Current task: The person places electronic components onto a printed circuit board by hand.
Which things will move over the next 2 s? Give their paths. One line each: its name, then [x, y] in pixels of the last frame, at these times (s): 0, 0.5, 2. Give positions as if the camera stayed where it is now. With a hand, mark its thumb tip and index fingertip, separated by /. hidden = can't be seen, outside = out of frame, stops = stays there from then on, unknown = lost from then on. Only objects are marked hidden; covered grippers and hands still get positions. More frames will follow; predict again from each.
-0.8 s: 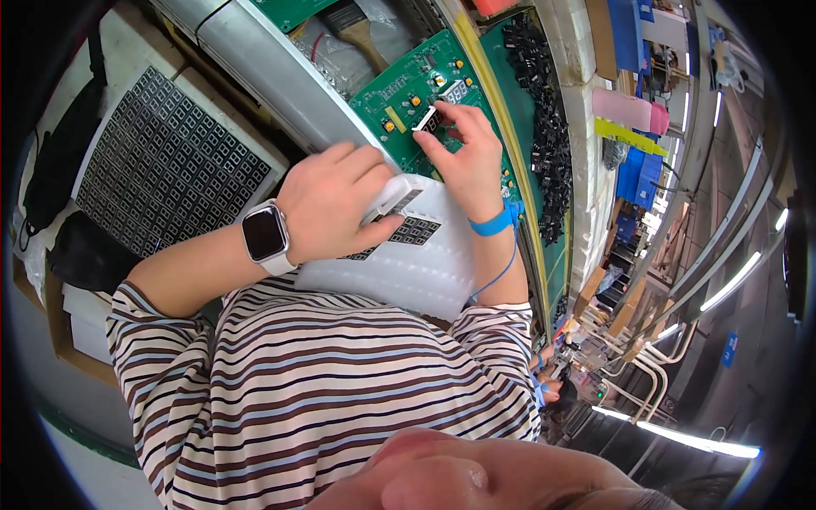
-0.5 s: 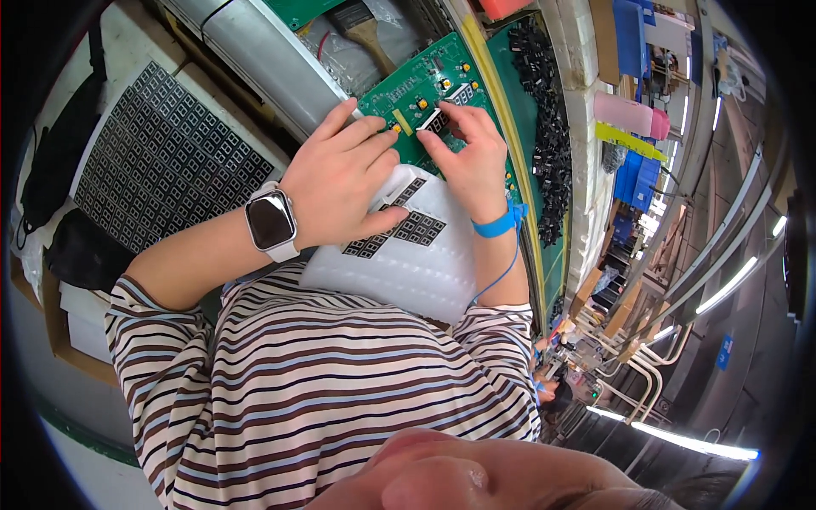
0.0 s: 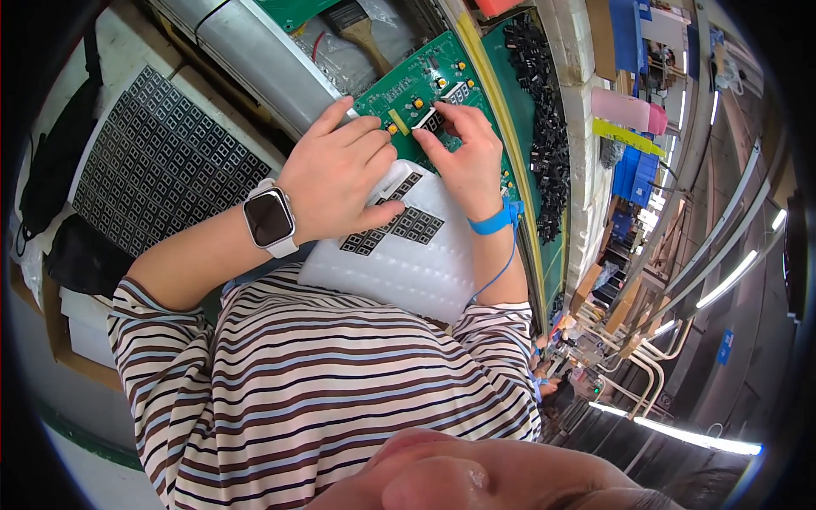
seven-segment display module: [428, 121] [424, 124] [412, 110]
left hand: [388, 202]/[388, 154] [381, 199]/[387, 138] [396, 113]/[431, 99]
right hand: [418, 133]/[437, 106] [420, 139]/[436, 116] [360, 186]/[387, 169]

